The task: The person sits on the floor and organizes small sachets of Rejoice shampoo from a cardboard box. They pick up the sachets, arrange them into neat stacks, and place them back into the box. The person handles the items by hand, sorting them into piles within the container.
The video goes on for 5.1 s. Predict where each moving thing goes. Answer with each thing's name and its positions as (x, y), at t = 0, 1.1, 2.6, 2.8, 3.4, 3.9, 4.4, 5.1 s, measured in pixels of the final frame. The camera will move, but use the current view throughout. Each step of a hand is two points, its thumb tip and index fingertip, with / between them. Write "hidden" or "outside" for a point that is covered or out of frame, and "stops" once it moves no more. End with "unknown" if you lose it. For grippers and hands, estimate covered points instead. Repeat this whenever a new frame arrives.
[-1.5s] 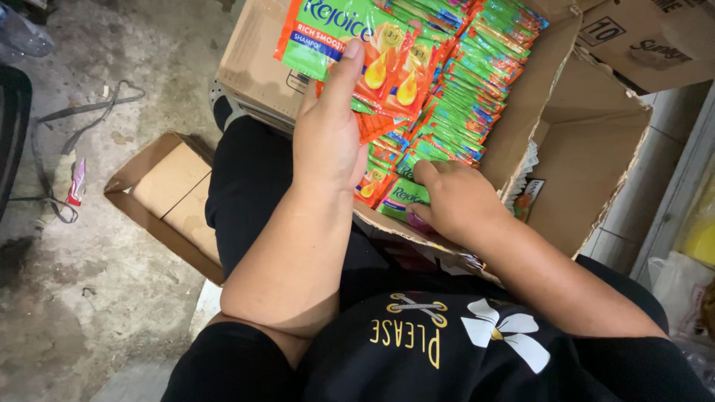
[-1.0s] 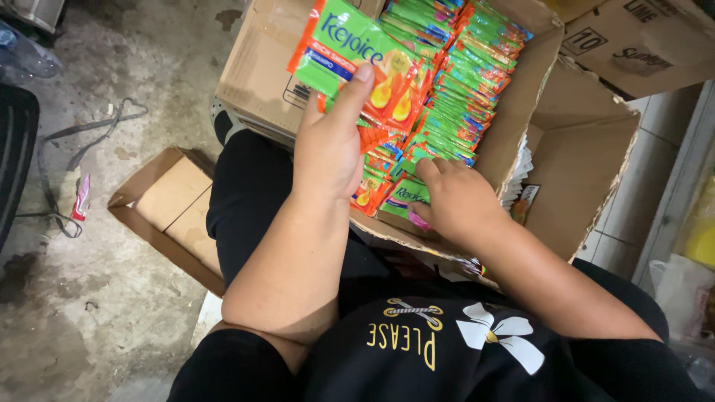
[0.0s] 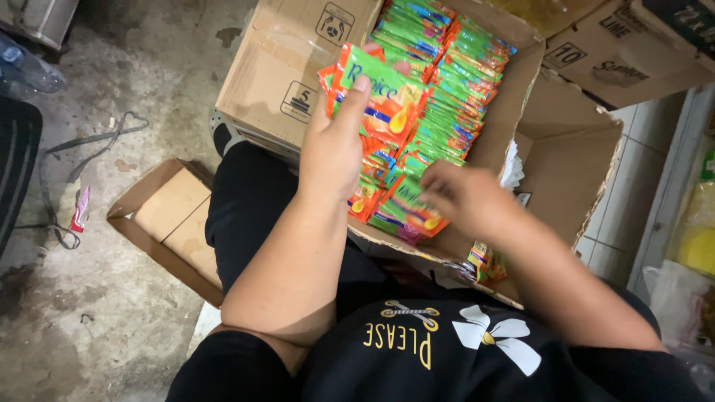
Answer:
small bunch of green-orange Rejoice sachets: (374, 98) (390, 112) (451, 136) (449, 151) (362, 199) (360, 184) stops
green-orange Rejoice sachet: (416, 204) (403, 219) (403, 207) stops
left hand: (362, 85)/(373, 53) (399, 104)/(412, 81) (418, 128)/(437, 113) (437, 137)/(447, 118) (265, 85)/(262, 62) (291, 68)/(286, 48) (381, 72)/(386, 57) (374, 78)/(379, 63)
right hand: (425, 200)/(427, 187) (414, 224)/(415, 203) (451, 166)/(476, 142) (456, 160)/(474, 133) (360, 191)/(357, 177) (502, 141)/(510, 132) (461, 215)/(470, 183) (447, 226)/(462, 173)

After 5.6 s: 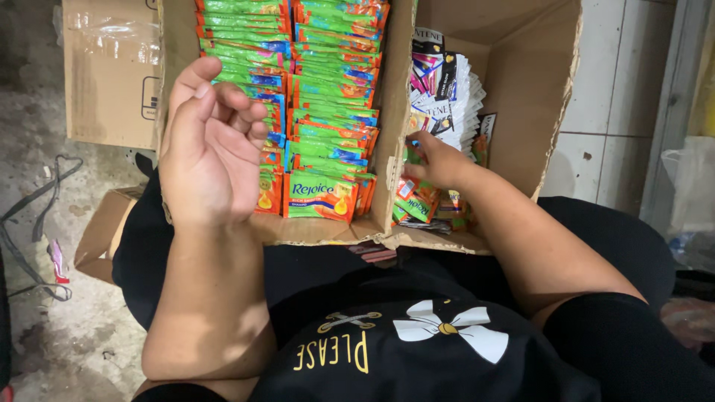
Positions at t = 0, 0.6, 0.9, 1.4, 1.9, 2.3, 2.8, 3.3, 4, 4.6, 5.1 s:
fanned bunch of orange, green and blue sachets: (413, 199) (414, 198) (416, 194) (413, 201) (413, 199) (412, 208) (423, 198) (451, 143) (471, 187) (486, 195) (445, 174)
left hand: (200, 90)/(209, 66) (204, 93)/(215, 68) (205, 92)/(217, 68) (208, 93)/(219, 68) (205, 96)/(216, 68) (206, 100)/(221, 74) (241, 98)/(253, 75) (413, 176)/(395, 91) (441, 173)/(432, 145) (438, 181)/(457, 173) (438, 183)/(450, 166)
right hand: (400, 172)/(409, 136) (407, 191)/(412, 135) (409, 197)/(408, 149) (403, 204)/(407, 158) (403, 200)/(412, 164) (404, 213)/(386, 187) (420, 204)/(420, 158) (451, 138)/(445, 82) (471, 191)/(471, 149) (490, 179)/(494, 138) (455, 174)/(470, 123)

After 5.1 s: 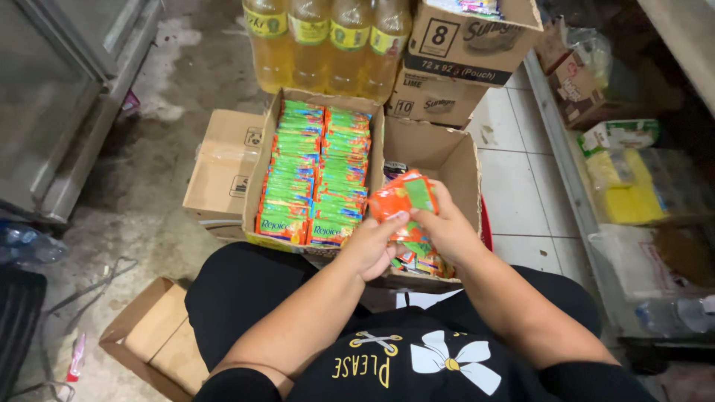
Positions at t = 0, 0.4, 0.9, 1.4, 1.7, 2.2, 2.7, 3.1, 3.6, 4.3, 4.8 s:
fanned bunch of orange, green and blue sachets: (403, 204) (372, 191) (368, 191) (334, 181) (215, 162) (229, 172) (233, 171) (240, 170) stops
green-orange Rejoice sachet: hidden hidden (383, 212) (384, 192) (393, 203) (334, 200) (292, 238) (300, 238) (307, 236) (314, 241) (314, 241)
green-orange Rejoice sachet: hidden (363, 183) (361, 182) (327, 176) (206, 165) (221, 170) (226, 170) (232, 169) (236, 171) stops
blue-green Rejoice sachet: hidden (399, 179) (396, 197) (361, 174) (239, 136) (249, 151) (254, 151) (262, 151) stops
left hand: (403, 217)/(411, 210) (367, 197)/(371, 184) (365, 195)/(372, 185) (334, 186)/(336, 177) (222, 168)/(221, 153) (230, 177)/(233, 167) (234, 177)/(239, 166) (240, 176)/(245, 165) (243, 177)/(249, 165) stops
right hand: (413, 211)/(417, 182) (402, 194)/(409, 158) (402, 207)/(392, 184) (413, 193)/(404, 180) (419, 187)/(417, 182) (370, 198)/(367, 187) (326, 253)/(308, 227) (331, 256)/(322, 226) (337, 254)/(326, 225) (371, 237)/(369, 225) (370, 232)/(372, 229)

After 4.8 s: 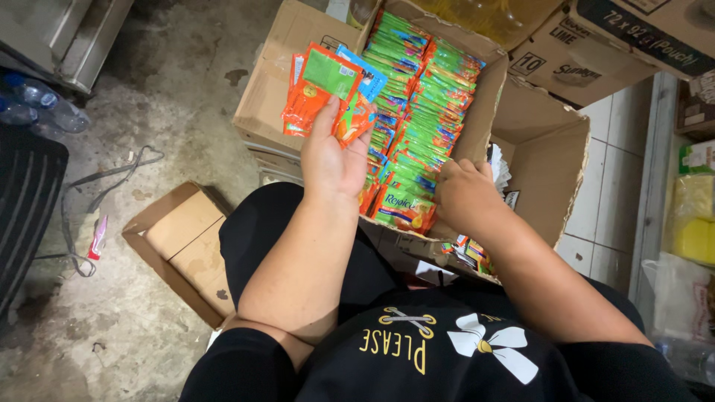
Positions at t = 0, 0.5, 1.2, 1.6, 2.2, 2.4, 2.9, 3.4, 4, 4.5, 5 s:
fanned bunch of orange, green and blue sachets: (332, 93) (330, 93) (335, 93) (341, 94) (435, 162) (434, 140) (408, 114) (368, 91) (247, 88) (261, 91) (262, 89)
green-orange Rejoice sachet: (324, 88) (322, 89) (327, 89) (333, 89) (454, 142) (525, 108) (443, 152) (416, 127) (347, 190) (350, 189) (344, 190)
green-orange Rejoice 3-in-1 sachet: hidden hidden hidden hidden hidden (440, 149) (420, 111) (379, 92) (252, 90) (265, 94) (265, 92)
blue-green Rejoice sachet: (365, 74) (363, 75) (368, 76) (377, 79) (469, 187) (470, 155) (453, 109) (415, 79) (275, 56) (289, 60) (290, 58)
green-orange Rejoice sachet: hidden hidden hidden hidden hidden hidden hidden hidden (210, 98) (223, 98) (224, 96)
left hand: (332, 99)/(340, 85) (330, 100)/(338, 86) (335, 101)/(342, 89) (343, 101)/(351, 87) (439, 175)/(451, 148) (428, 157)/(439, 141) (420, 141)/(423, 118) (387, 118)/(380, 85) (259, 99)/(245, 81) (271, 103)/(262, 84) (273, 103)/(264, 83)
right hand: (441, 203)/(443, 200) (440, 188)/(440, 188) (395, 219)/(413, 154) (396, 204)/(411, 147) (478, 142)/(491, 121) (537, 125)/(558, 122) (485, 182)/(478, 161) (438, 151)/(430, 130) (348, 185)/(348, 173) (341, 196)/(342, 172) (340, 202)/(339, 176)

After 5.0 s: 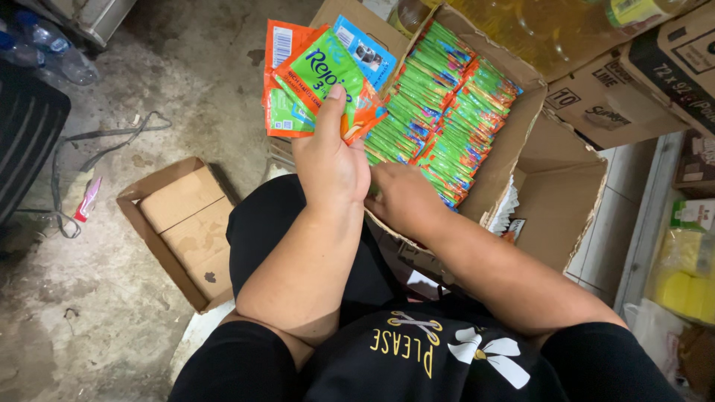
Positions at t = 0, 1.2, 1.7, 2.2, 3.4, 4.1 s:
fanned bunch of orange, green and blue sachets: (326, 78) (333, 82) (383, 97) (327, 87) (415, 102) (414, 104)
green-orange Rejoice 3-in-1 sachet: (328, 82) (338, 85) (404, 116) (403, 146) hidden hidden
blue-green Rejoice sachet: (362, 53) (372, 58) (436, 93) (350, 86) (435, 136) (447, 152)
green-orange Rejoice sachet: (286, 78) (294, 79) (362, 86) (300, 80) (411, 98) (411, 102)
left hand: (336, 94)/(327, 72) (343, 99)/(336, 75) (388, 110)/(394, 92) (322, 93)/(341, 79) (420, 129)/(426, 105) (413, 123)/(427, 113)
right hand: (367, 203)/(371, 177) (362, 204)/(362, 156) (440, 147)/(446, 126) (427, 150)/(437, 136) (449, 149)/(451, 136) (462, 181)/(461, 175)

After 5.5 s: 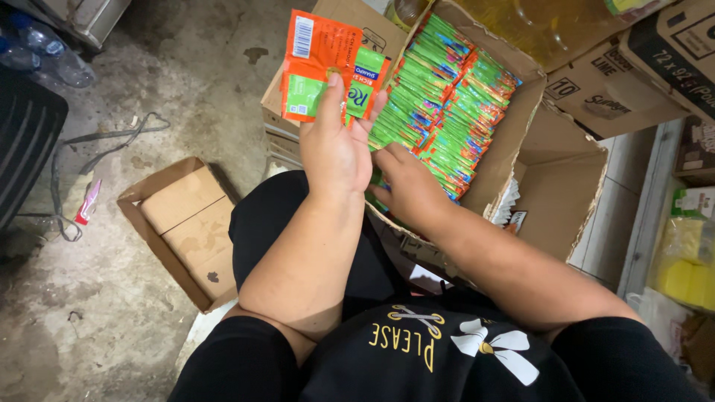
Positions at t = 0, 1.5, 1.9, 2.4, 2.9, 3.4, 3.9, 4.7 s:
fanned bunch of orange, green and blue sachets: (333, 69) (448, 151) (440, 130) (439, 125) (402, 96) stops
blue-green Rejoice sachet: (380, 190) hidden hidden hidden (391, 201) stops
green-orange Rejoice sachet: (317, 67) (486, 129) (507, 152) (475, 164) (432, 214) (416, 213) (422, 219) (424, 221)
left hand: (331, 79)/(337, 60) (445, 131)/(455, 122) (426, 113)/(446, 109) (456, 156)/(458, 119) (408, 105)/(410, 88) stops
right hand: (373, 192)/(375, 167) (522, 141)/(534, 136) (519, 173)/(536, 169) (498, 174)/(521, 145) (440, 213)/(447, 200) (411, 230)/(426, 189) (424, 220)/(436, 175) (447, 208)/(469, 169)

